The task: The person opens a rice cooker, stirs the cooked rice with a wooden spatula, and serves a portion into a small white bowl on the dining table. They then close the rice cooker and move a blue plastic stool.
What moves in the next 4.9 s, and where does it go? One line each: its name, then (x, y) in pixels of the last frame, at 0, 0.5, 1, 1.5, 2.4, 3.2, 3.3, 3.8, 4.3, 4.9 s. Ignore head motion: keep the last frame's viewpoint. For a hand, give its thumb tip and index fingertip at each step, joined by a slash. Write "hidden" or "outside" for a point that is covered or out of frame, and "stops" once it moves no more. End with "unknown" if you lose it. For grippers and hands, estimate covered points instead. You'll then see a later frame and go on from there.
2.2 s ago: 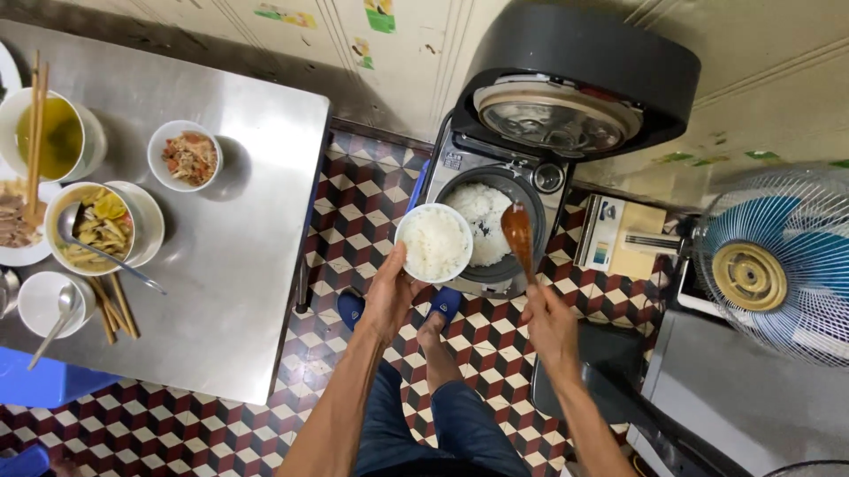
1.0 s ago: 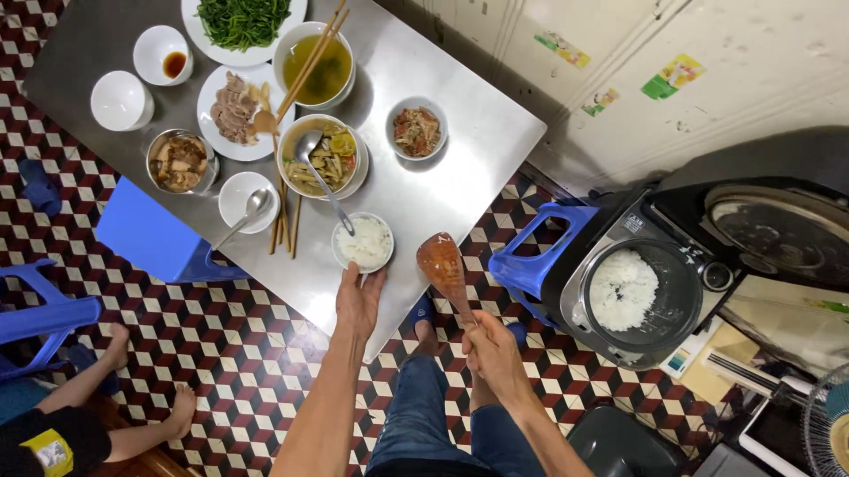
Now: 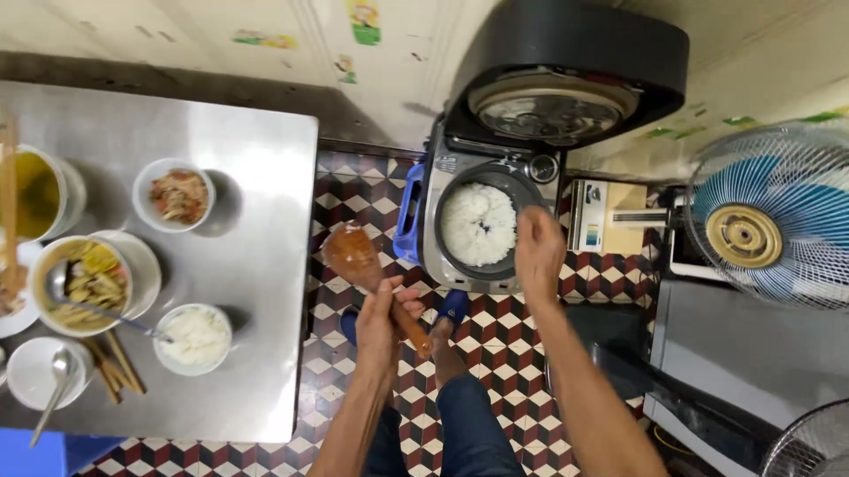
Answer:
wooden rice spatula: (371, 281) (398, 298) (378, 300) (377, 302) (381, 302) (373, 307) (372, 308) (378, 312) (390, 309) (389, 309)
left hand: (386, 283)/(400, 279) (408, 297)/(424, 297) (388, 298)/(405, 297) (387, 300)/(401, 300) (391, 300)/(407, 300) (384, 305)/(399, 304) (383, 306)/(398, 306) (389, 310)/(402, 310) (399, 307)/(413, 308) (399, 306)/(413, 305)
right hand: (518, 222)/(516, 221) (519, 157)/(519, 161) (516, 157)/(515, 160) (500, 154)/(507, 163) (518, 170)/(512, 173) (502, 159)/(505, 168) (500, 156)/(503, 160) (532, 202)/(521, 208) (532, 185)/(524, 186) (511, 158)/(511, 162)

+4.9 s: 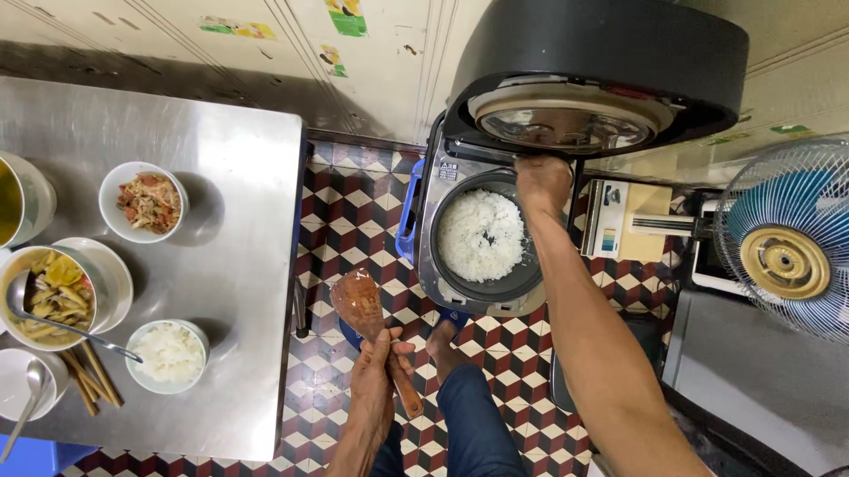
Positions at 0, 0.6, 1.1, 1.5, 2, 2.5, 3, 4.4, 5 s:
wooden rice spatula: (373, 333) (373, 328) (366, 327) (365, 326) (370, 327) (367, 332) (337, 222) (390, 283) (393, 293)
left hand: (383, 331)/(400, 329) (383, 326)/(401, 325) (377, 326)/(393, 326) (377, 324)/(392, 325) (383, 327)/(400, 327) (379, 329)/(396, 328) (384, 240)/(381, 260) (436, 300)/(414, 295) (433, 298)/(417, 311)
right hand: (518, 165)/(518, 170) (522, 203)/(519, 178) (502, 207)/(519, 172) (534, 214)/(530, 218) (517, 226)/(523, 195) (510, 195)/(505, 153) (637, 223)/(633, 220) (510, 338)/(511, 330) (491, 329)/(500, 323)

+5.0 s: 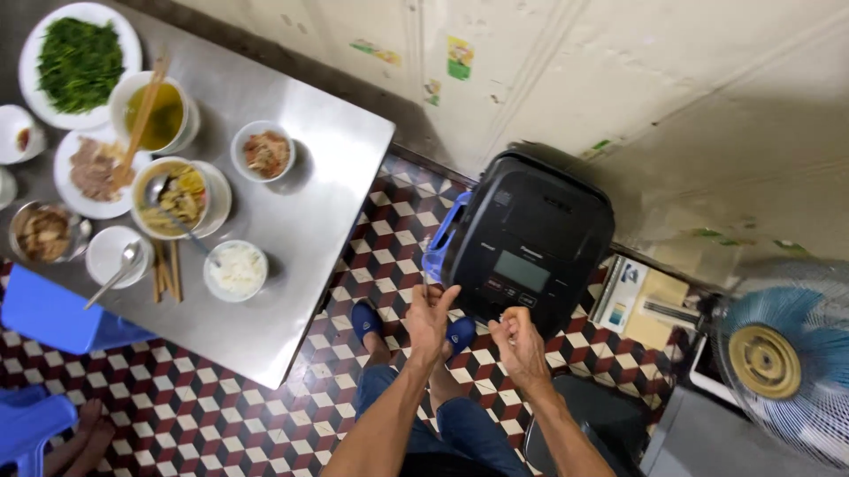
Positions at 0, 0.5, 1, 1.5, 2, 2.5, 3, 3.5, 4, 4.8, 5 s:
wooden rice spatula: (424, 276) (361, 319) (279, 341) (223, 363) (218, 360) (190, 350) (186, 288) (197, 271) stops
left hand: (454, 288)/(438, 296) (367, 339)/(383, 349) (282, 363)/(297, 375) (219, 387)/(250, 395) (211, 386)/(243, 388) (181, 383)/(184, 363) (184, 320)/(160, 306) (187, 300)/(168, 280) (156, 323)/(127, 315) (173, 474)/(176, 441) outside/(153, 456)
right hand: (494, 323)/(502, 323) (478, 330)/(486, 333) (404, 347)/(403, 343) (358, 339)/(355, 342) (339, 337)/(339, 344) (346, 330)/(346, 346) (339, 339)/(348, 347) (340, 348)/(343, 346) (290, 357)/(292, 354) (217, 433)/(221, 426) (196, 434)/(203, 435)

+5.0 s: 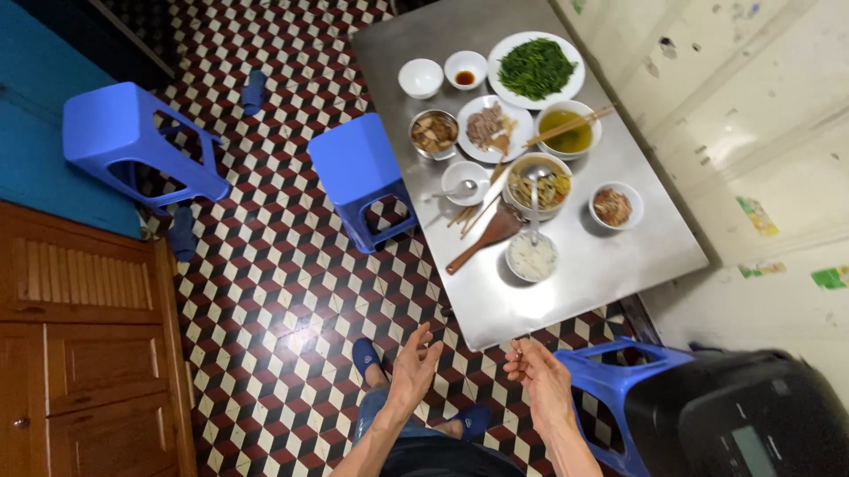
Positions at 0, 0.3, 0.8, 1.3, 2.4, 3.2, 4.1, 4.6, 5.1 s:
blue plastic stool: (361, 176) (361, 176) (361, 176) (361, 176) (360, 151) (280, 128) (254, 15) outside outside
left hand: (439, 341)/(427, 322) (361, 311)/(358, 301) (261, 259)/(268, 257) (283, 195)/(288, 197) (334, 96)/(337, 110) (234, 71)/(244, 101) outside outside outside
right hand: (521, 342)/(511, 345) (438, 315)/(439, 313) (352, 250)/(346, 257) (356, 197)/(357, 202) (383, 180)/(383, 180) (335, 117)/(331, 122) outside/(312, 6) outside outside

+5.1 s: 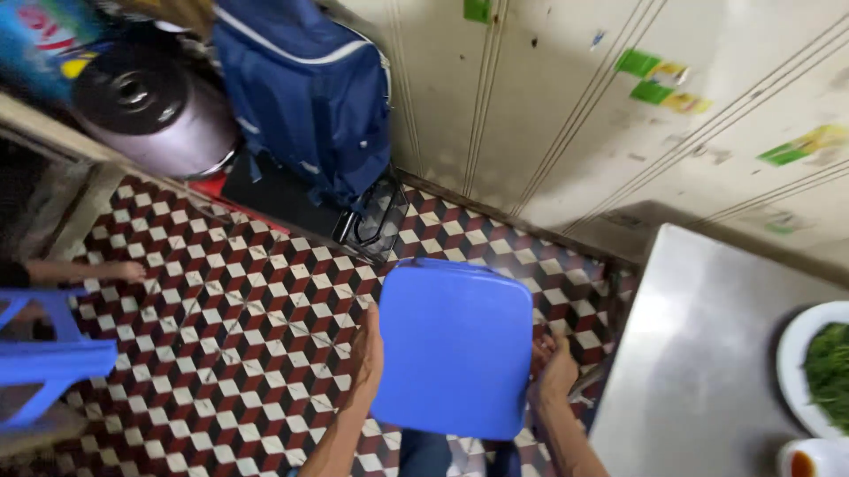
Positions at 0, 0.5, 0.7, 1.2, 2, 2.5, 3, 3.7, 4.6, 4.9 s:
blue plastic stool: (454, 350) (456, 274) (457, 260) (494, 302) stops
left hand: (369, 307)/(386, 311) (414, 214)/(409, 225) (422, 209)/(409, 217) (465, 289)/(461, 289) outside outside outside outside outside outside
right hand: (554, 331)/(541, 335) (525, 258)/(520, 268) (525, 255)/(519, 262) (537, 297)/(530, 295) outside outside outside outside outside outside

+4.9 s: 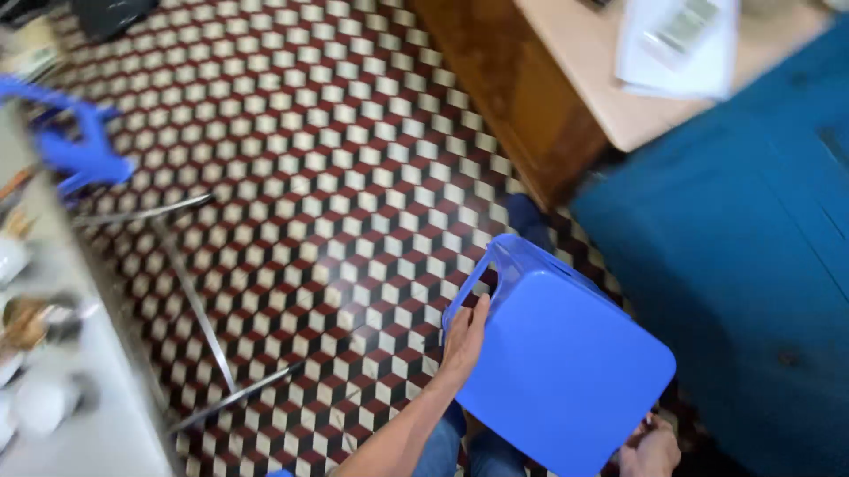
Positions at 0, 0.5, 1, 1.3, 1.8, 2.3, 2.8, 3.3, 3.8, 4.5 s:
blue plastic stool: (560, 364) (395, 329) (248, 276) (221, 249) (201, 228) (205, 231) (203, 242) stops
left hand: (482, 297)/(475, 333) (210, 347)/(265, 349) (81, 317)/(104, 327) (41, 297)/(59, 308) (70, 265)/(93, 272) (125, 259)/(164, 264) (73, 283)/(109, 293) outside/(44, 342) outside outside
right hand: (653, 420)/(654, 423) (509, 303)/(501, 303) (353, 221)/(347, 221) (330, 190)/(325, 190) (279, 174)/(279, 179) (250, 190)/(254, 191) (198, 203)/(205, 202) (49, 248)/(72, 257) outside outside

